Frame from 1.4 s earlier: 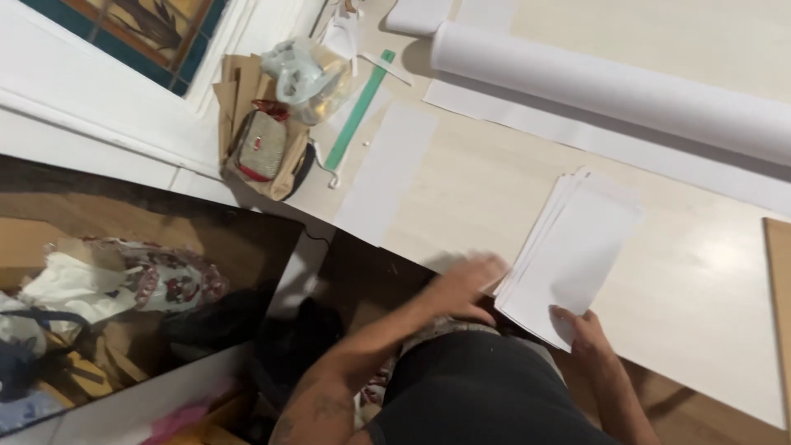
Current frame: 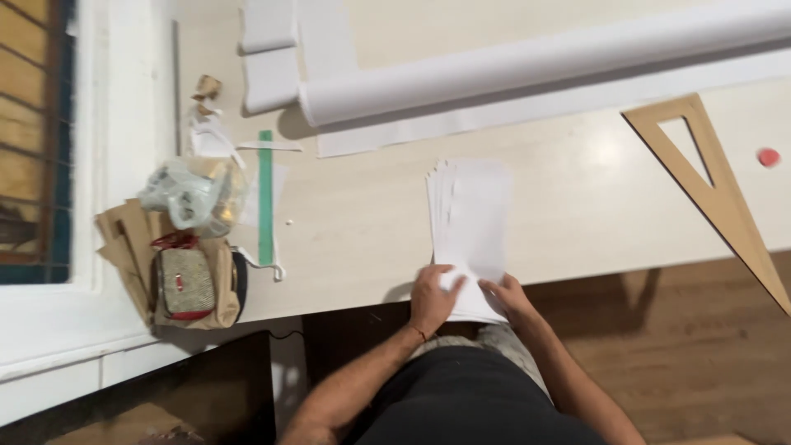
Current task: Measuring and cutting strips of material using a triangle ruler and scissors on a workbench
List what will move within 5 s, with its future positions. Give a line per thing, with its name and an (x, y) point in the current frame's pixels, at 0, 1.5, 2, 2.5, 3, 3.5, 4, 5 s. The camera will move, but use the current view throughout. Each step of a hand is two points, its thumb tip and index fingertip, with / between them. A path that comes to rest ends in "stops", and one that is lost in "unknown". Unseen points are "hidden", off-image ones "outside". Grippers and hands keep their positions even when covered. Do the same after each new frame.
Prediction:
stack of white strips: (471, 237) hidden hidden (516, 211) (503, 173) (487, 193) (500, 213) outside
single white strip: (328, 37) (301, 2) (320, 1) outside (344, 21) stops
left hand: (465, 278)/(453, 268) (354, 85)/(321, 61) (321, 65)/(322, 58) (310, 48)/(309, 50) (375, 63)/(368, 62) (495, 214)/(472, 201) (492, 227)/(474, 219) outside

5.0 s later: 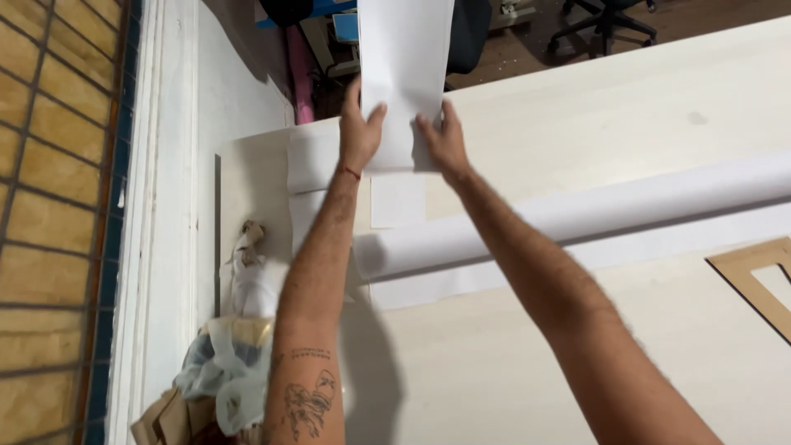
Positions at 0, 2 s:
stack of white strips: (404, 68) (436, 201)
left hand: (384, 102)/(363, 74) outside/(684, 432)
right hand: (417, 115)/(429, 98) outside

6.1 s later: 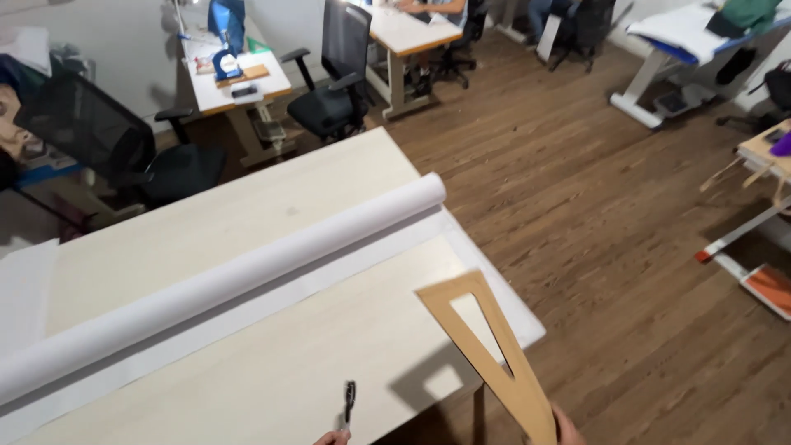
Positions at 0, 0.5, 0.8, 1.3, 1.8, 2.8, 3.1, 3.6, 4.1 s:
wooden triangle ruler: (497, 358) (316, 401) outside outside outside outside stops
right hand: (526, 438)/(544, 396) outside/(372, 433) outside outside outside outside outside outside outside

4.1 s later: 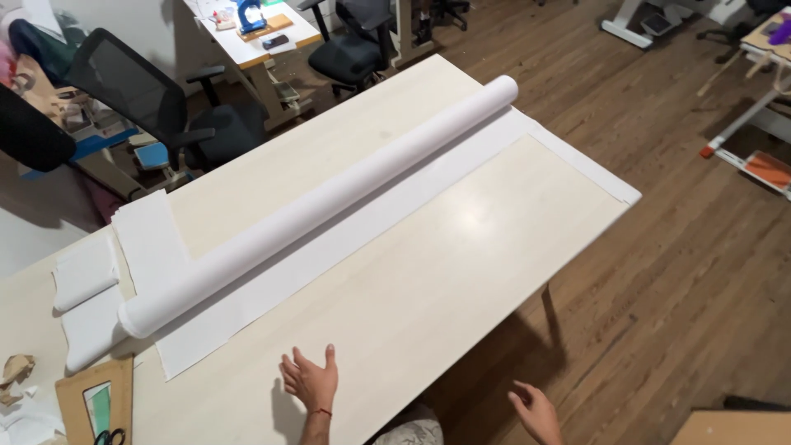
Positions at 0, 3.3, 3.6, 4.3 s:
large roll of white material: (331, 201) (459, 240) (465, 226) (393, 203)
right hand: (510, 394)/(514, 384) (500, 242)/(523, 216) (507, 224)/(543, 187) (419, 175)/(428, 168)

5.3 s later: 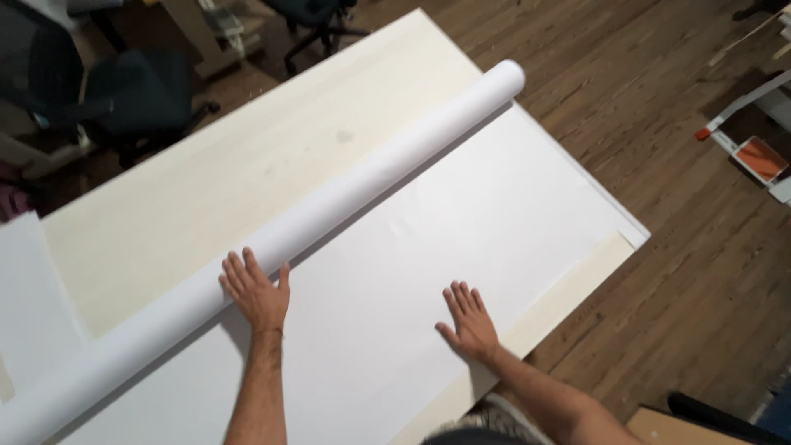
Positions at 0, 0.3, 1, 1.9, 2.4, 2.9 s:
large roll of white material: (278, 247) (290, 232) (308, 207) (321, 185) stops
left hand: (286, 266)/(246, 250) (285, 263)/(237, 242) (269, 220)/(237, 223) (259, 197)/(238, 215) stops
right hand: (435, 325)/(445, 290) (437, 332)/(447, 296) (458, 322)/(477, 287) unknown

